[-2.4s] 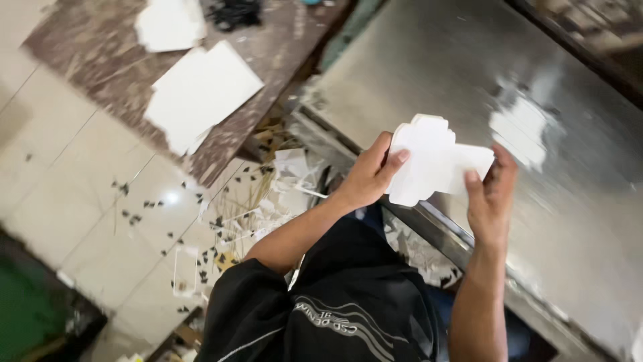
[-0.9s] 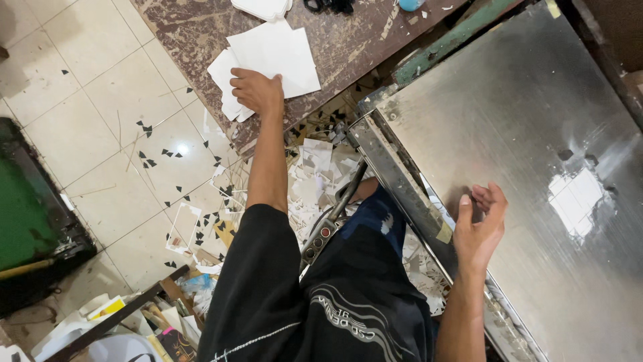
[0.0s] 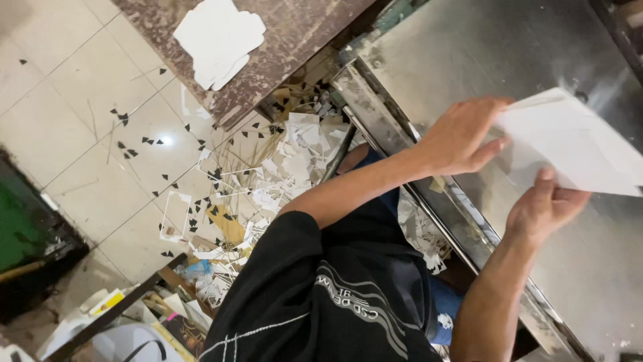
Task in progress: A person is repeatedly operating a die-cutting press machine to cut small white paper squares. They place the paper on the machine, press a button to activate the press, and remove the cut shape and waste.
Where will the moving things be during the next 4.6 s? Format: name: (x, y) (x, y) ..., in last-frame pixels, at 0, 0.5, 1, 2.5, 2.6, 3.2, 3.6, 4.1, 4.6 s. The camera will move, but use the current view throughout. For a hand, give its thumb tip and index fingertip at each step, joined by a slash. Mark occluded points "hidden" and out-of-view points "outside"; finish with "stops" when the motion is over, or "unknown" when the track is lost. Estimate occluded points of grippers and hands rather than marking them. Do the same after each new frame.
stack of white die-cut cards: (568, 146) (577, 159) (575, 205) (594, 263) (590, 266) (623, 278) outside (424, 189) (212, 29)
white paper waste frames: hidden hidden hidden (538, 202) (537, 206) (489, 211) (424, 153) (209, 219) hidden
left hand: (502, 138)/(505, 103) (507, 130)/(514, 112) (522, 192)/(499, 186) (516, 204)/(500, 223) (499, 209)/(483, 224) (499, 205)/(501, 211) (374, 137)/(385, 141) (292, 188)/(259, 172) (196, 42)/(187, 60)
right hand: (542, 165)/(578, 148) (549, 174)/(574, 157) (562, 197)/(542, 200) (542, 258)/(546, 256) (547, 262)/(551, 261) (565, 259)/(586, 258) (625, 251)/(625, 244) (418, 173)/(430, 154) (462, 203)/(481, 191)

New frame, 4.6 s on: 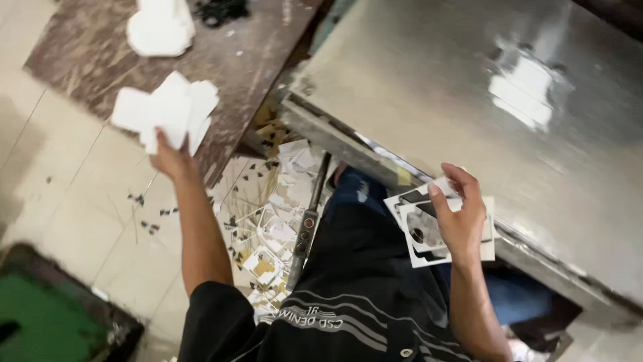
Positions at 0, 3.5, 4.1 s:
left hand: (154, 127)/(155, 142) (607, 249)/(592, 264) (358, 190)/(357, 175)
right hand: (430, 185)/(444, 167) outside (518, 135)/(521, 120)

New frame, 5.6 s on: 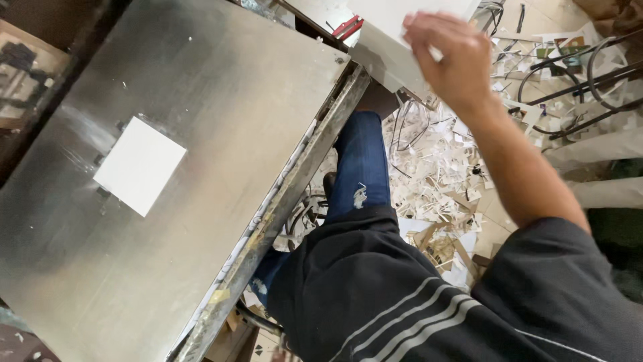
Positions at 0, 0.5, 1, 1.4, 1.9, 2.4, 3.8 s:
white paper square: (140, 166) hidden hidden hidden (68, 194) (50, 163) (50, 163)
white paper square: hidden hidden hidden outside (95, 149) (110, 17) (245, 92)

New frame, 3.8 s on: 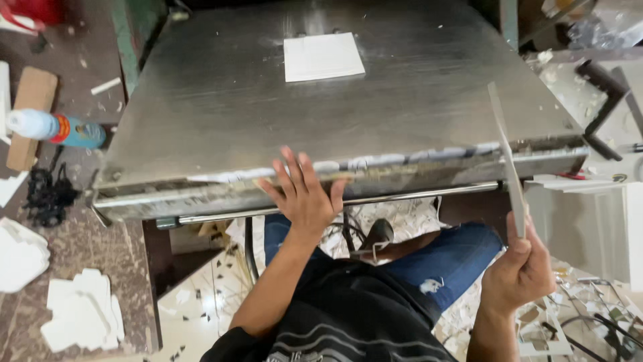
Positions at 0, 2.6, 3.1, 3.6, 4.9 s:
white paper square: (507, 161) (345, 110) hidden hidden (29, 285)
white paper square: hidden hidden hidden outside (316, 34)
right hand: (525, 241)/(523, 229) (629, 263)/outside unknown

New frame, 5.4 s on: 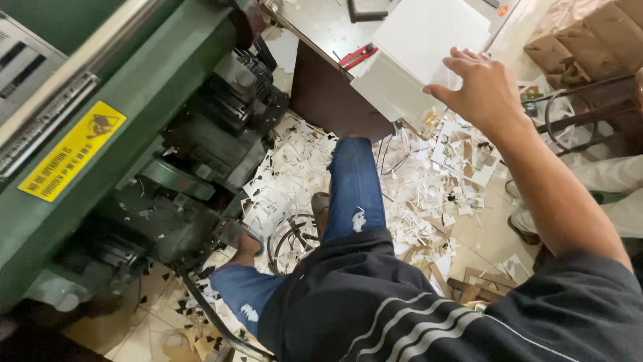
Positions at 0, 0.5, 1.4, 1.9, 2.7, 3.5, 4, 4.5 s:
white paper square: hidden (435, 15) (69, 158) hidden hidden outside hidden hidden
white paper square: hidden hidden hidden hidden outside (42, 145) hidden hidden
right hand: (425, 83)/(438, 59) (450, 53)/(444, 47) (107, 147)/(102, 145) (429, 50)/(424, 46) (457, 41)/(447, 35) (75, 122)/(80, 112) (411, 83)/(420, 71) (436, 70)/(435, 66)

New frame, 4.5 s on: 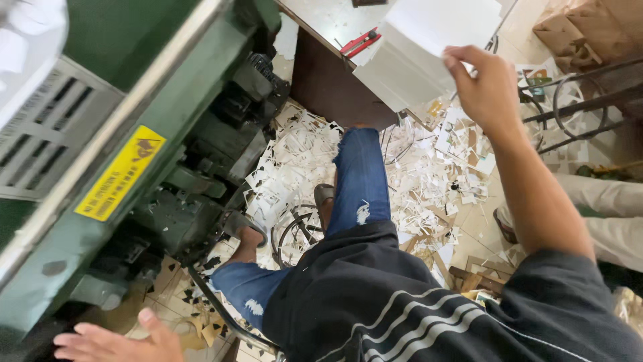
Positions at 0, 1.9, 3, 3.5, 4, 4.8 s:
white paper square: (444, 25) hidden outside hidden hidden hidden
white paper square: hidden (457, 35) (28, 160) hidden hidden outside
white paper square: hidden hidden hidden hidden (475, 16) (96, 172)
right hand: (447, 57)/(446, 52) (455, 60)/(454, 58) (87, 144)/(67, 125) (430, 94)/(445, 74) (496, 48)/(485, 42) (144, 166)/(132, 156)

